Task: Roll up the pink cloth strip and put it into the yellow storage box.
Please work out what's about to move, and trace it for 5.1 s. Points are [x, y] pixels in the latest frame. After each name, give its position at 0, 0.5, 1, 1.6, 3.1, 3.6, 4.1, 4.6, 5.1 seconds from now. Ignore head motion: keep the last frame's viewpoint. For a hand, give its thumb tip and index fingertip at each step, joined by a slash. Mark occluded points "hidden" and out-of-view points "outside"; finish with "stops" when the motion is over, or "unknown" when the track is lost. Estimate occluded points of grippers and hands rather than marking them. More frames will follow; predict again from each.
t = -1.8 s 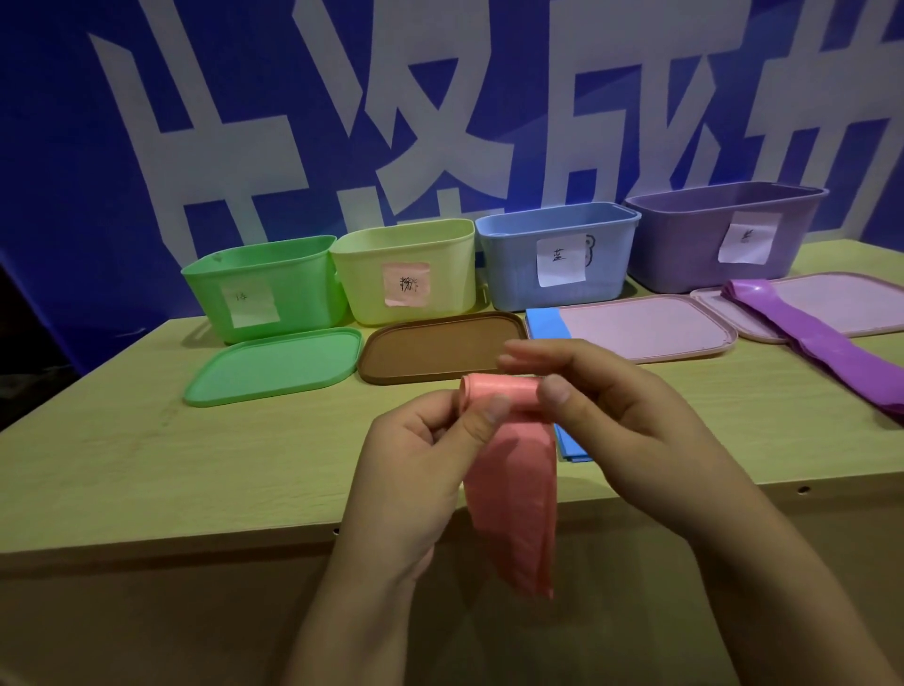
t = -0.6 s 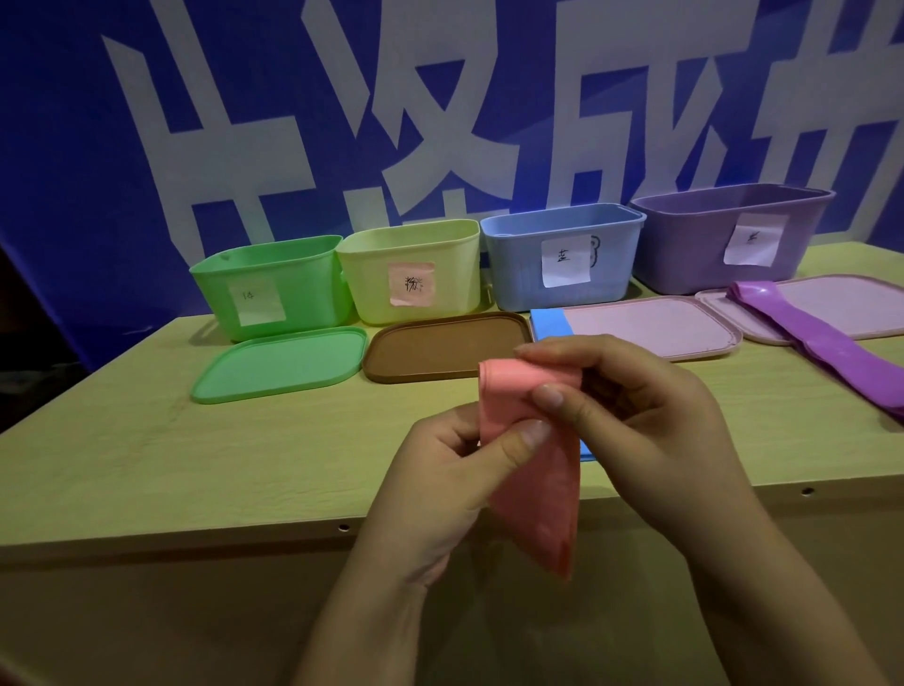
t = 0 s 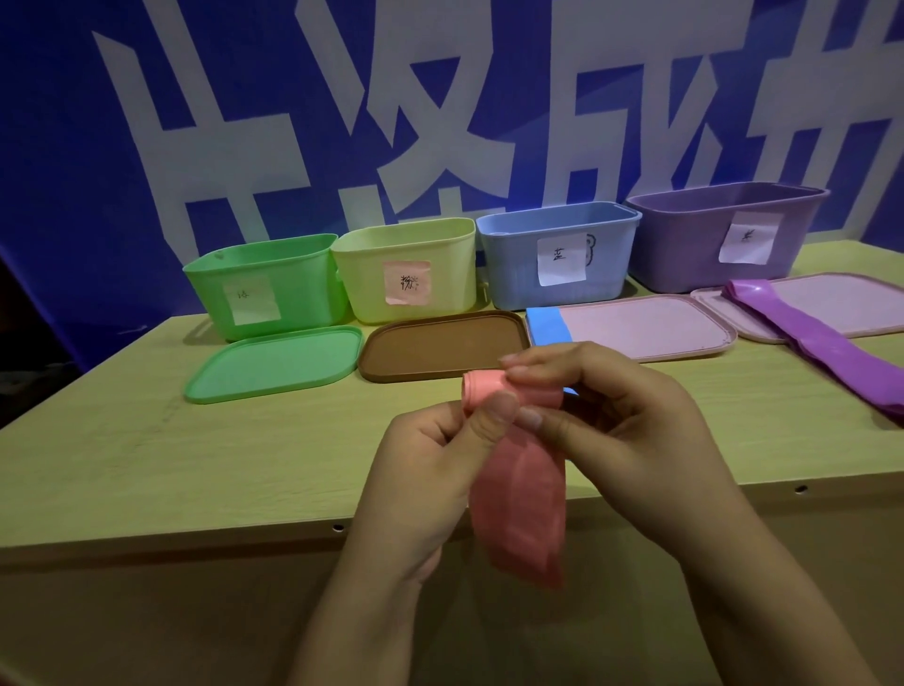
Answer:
pink cloth strip: [517, 467] [518, 479] [525, 479] [532, 460] [523, 479] [530, 486] [531, 463] [539, 460] [546, 471]
left hand: [518, 406]/[541, 420] [532, 430]/[537, 403] [485, 412]/[531, 428] [522, 438]/[532, 417] [534, 462]/[524, 421] [505, 461]/[539, 423] [503, 440]/[519, 396] [515, 450]/[538, 415] [538, 453]/[547, 425]
right hand: [511, 422]/[505, 391] [535, 401]/[495, 384] [564, 381]/[523, 362] [536, 383]/[519, 358] [533, 409]/[503, 392] [563, 408]/[512, 387] [547, 396]/[512, 372] [545, 403]/[519, 365] [536, 396]/[527, 352]

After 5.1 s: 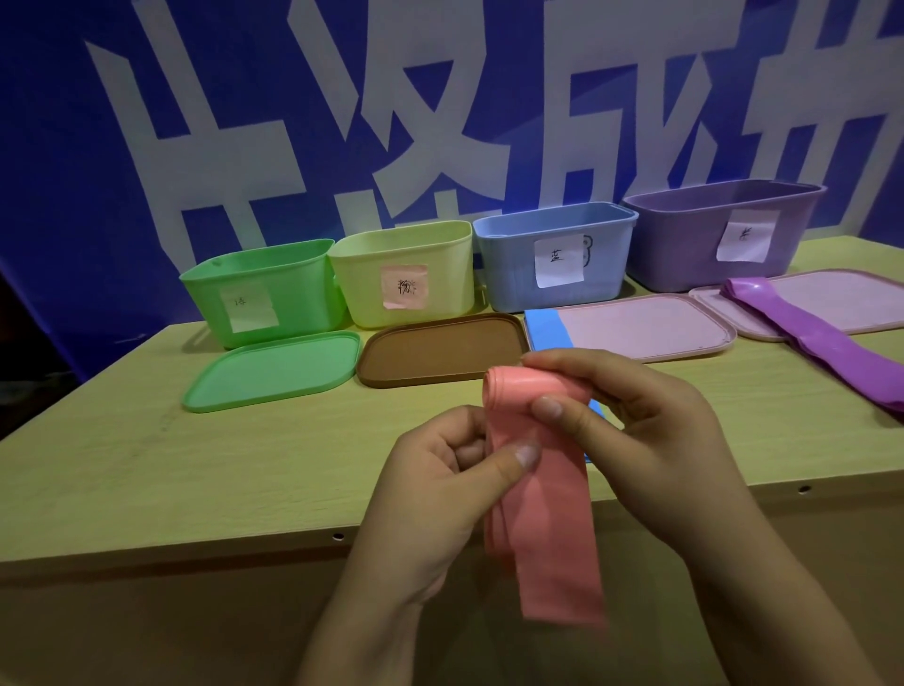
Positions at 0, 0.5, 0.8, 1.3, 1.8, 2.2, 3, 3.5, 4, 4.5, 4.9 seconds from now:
pink cloth strip: [544, 478] [520, 467] [516, 477] [517, 474] [524, 472] [517, 468] [517, 464] [530, 434] [515, 452] [512, 458] [525, 424]
left hand: [536, 460]/[545, 430] [531, 408]/[531, 404] [514, 419]/[532, 409] [523, 448]/[528, 391] [534, 458]/[544, 431] [538, 435]/[539, 419] [530, 420]/[536, 417] [527, 438]/[539, 415] [526, 417]/[531, 410] [526, 426]/[529, 409] [517, 437]/[528, 410]
right hand: [533, 403]/[523, 358] [508, 425]/[511, 378] [547, 404]/[503, 364] [536, 412]/[501, 382] [535, 404]/[516, 361] [520, 413]/[507, 369] [536, 411]/[505, 397] [557, 398]/[534, 362] [519, 421]/[505, 376] [526, 408]/[500, 386] [547, 388]/[530, 355]

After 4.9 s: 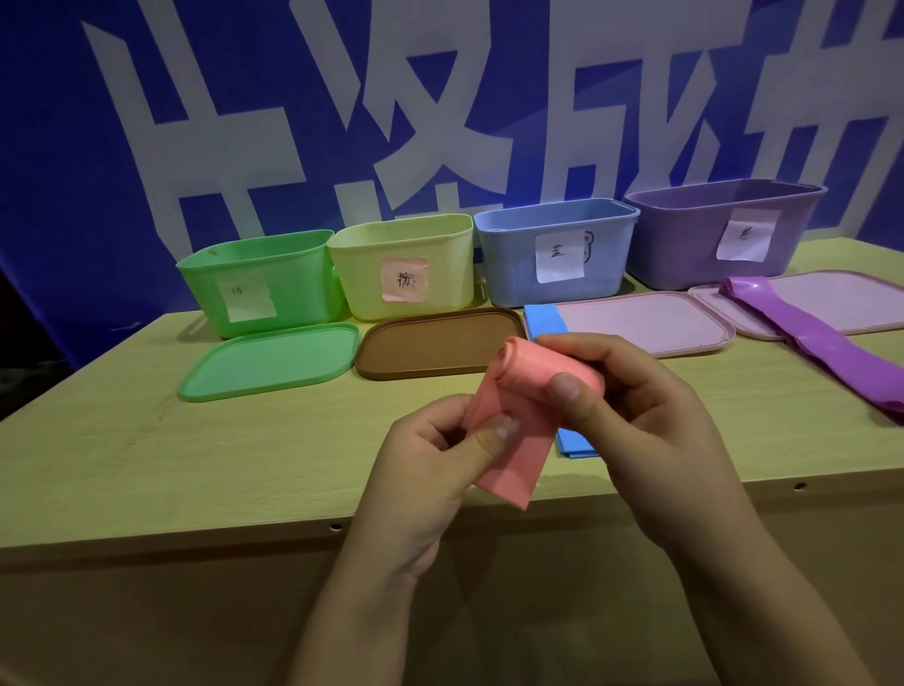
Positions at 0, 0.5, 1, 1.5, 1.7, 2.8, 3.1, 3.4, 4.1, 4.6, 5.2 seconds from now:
pink cloth strip: [528, 416] [511, 422] [505, 418] [522, 394] [524, 398] [526, 379] [515, 368] [512, 391] [501, 375] [456, 318] [397, 186]
left hand: [521, 429]/[531, 402] [524, 413]/[522, 393] [499, 404]/[513, 390] [522, 415]/[532, 387] [520, 416]/[535, 390] [504, 364]/[515, 360] [503, 367]/[508, 323] [508, 394]/[509, 355] [500, 404]/[494, 352] [448, 340]/[448, 308] [400, 203]/[403, 173]
right hand: [552, 380]/[534, 347] [509, 397]/[511, 351] [513, 398]/[496, 349] [536, 380]/[517, 357] [531, 387]/[517, 352] [511, 398]/[504, 346] [509, 395]/[488, 332] [496, 417]/[492, 348] [497, 394]/[498, 349] [457, 328]/[457, 304] [403, 202]/[400, 163]

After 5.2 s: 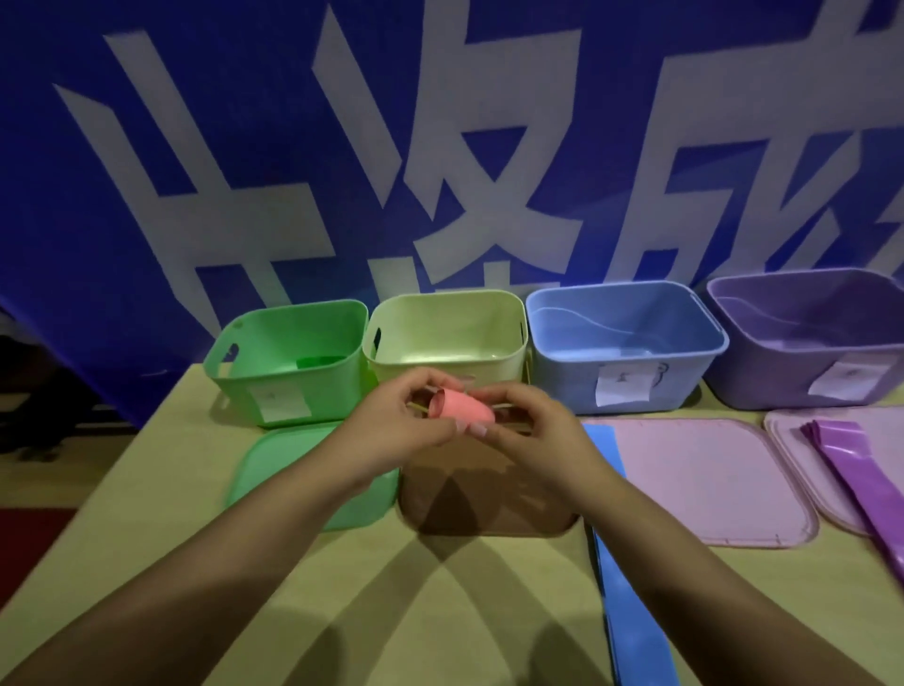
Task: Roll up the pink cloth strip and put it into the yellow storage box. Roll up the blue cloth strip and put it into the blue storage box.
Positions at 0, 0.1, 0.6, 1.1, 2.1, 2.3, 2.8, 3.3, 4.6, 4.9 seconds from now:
pink cloth strip: [460, 410] [455, 395] [440, 316] [467, 359] hidden hidden hidden hidden hidden hidden
blue cloth strip: [619, 577] [619, 577] [619, 577] [619, 577] [619, 577] [619, 577] [613, 548] [622, 589] outside outside
left hand: [463, 427]/[468, 391] [457, 411]/[464, 375] [450, 329]/[454, 299] [466, 366]/[477, 353] [573, 429]/[582, 417] [598, 545]/[594, 524] [617, 529]/[621, 540] [619, 556]/[630, 536] outside outside
right hand: [467, 426]/[467, 394] [465, 413]/[459, 382] [492, 346]/[494, 315] [492, 326]/[491, 303] [620, 430]/[627, 405] [622, 473]/[631, 450] [621, 490]/[627, 471] [650, 632]/[659, 629] outside outside

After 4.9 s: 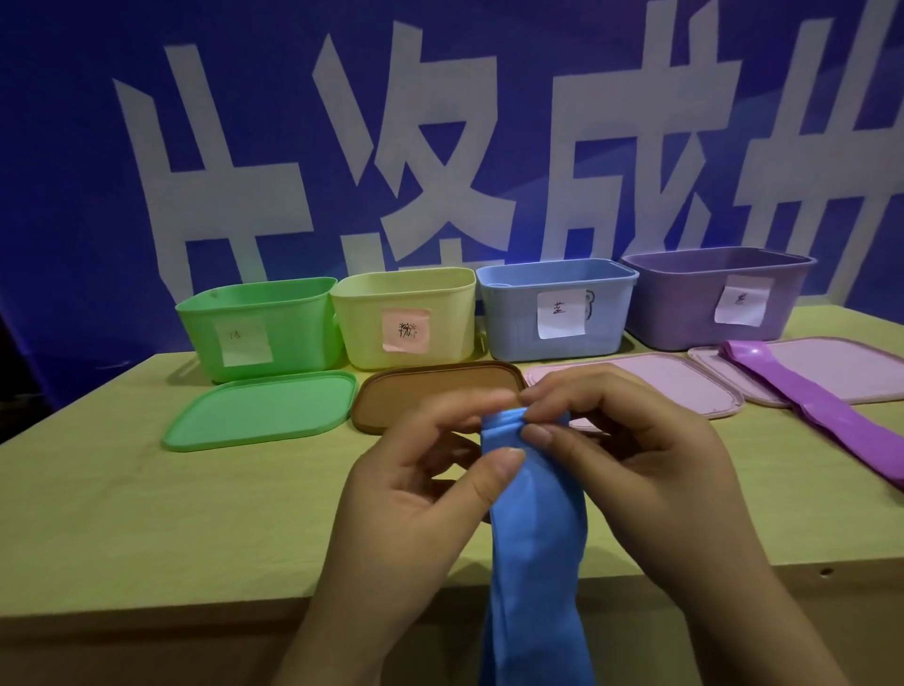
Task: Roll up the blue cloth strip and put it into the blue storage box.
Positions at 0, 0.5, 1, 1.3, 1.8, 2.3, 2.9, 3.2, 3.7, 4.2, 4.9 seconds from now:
blue cloth strip: [537, 537] [536, 545] [518, 541] [530, 541] [518, 550] [510, 558] [507, 555] [498, 553] [500, 555] [508, 564] [507, 564]
left hand: [523, 460]/[520, 392] [525, 461]/[528, 401] [505, 452]/[502, 401] [507, 459]/[502, 408] [511, 457]/[489, 406] [495, 464]/[510, 422] [480, 460]/[498, 423] [484, 453]/[496, 417] [490, 445]/[520, 443] [493, 443]/[518, 446] [489, 461]/[515, 443]
right hand: [519, 431]/[525, 417] [547, 438]/[531, 428] [527, 440]/[517, 423] [523, 440]/[523, 436] [511, 443]/[517, 440] [506, 448]/[516, 415] [520, 458]/[508, 431] [523, 461]/[508, 444] [536, 456]/[512, 456] [521, 455]/[511, 465] [504, 455]/[493, 440]

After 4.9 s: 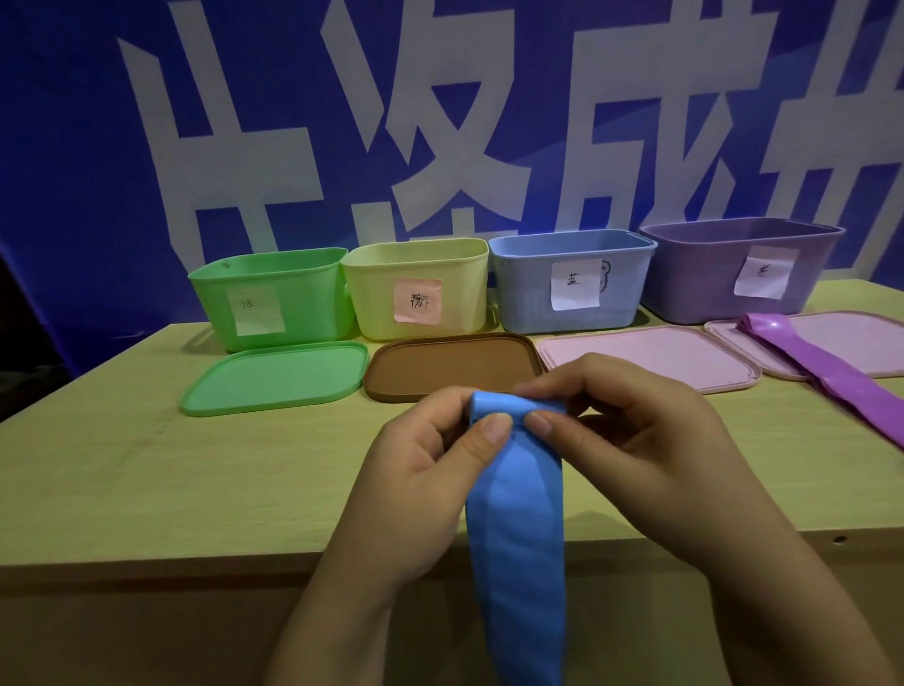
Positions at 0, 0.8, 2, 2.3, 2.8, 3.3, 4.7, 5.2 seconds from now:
blue cloth strip: [518, 526] [505, 519] [505, 519] [503, 522] [513, 524] [530, 514] [516, 505] [513, 518]
left hand: [506, 420]/[533, 403] [514, 408]/[539, 421] [491, 403]/[528, 413] [487, 412]/[528, 422] [513, 406]/[552, 396] [531, 423]/[547, 407] [507, 418]/[541, 418] [544, 454]/[546, 430]
right hand: [522, 414]/[512, 398] [525, 419]/[517, 402] [528, 417]/[511, 395] [517, 428]/[506, 408] [547, 392]/[509, 361] [535, 410]/[512, 377] [533, 410]/[510, 366] [548, 418]/[521, 377]

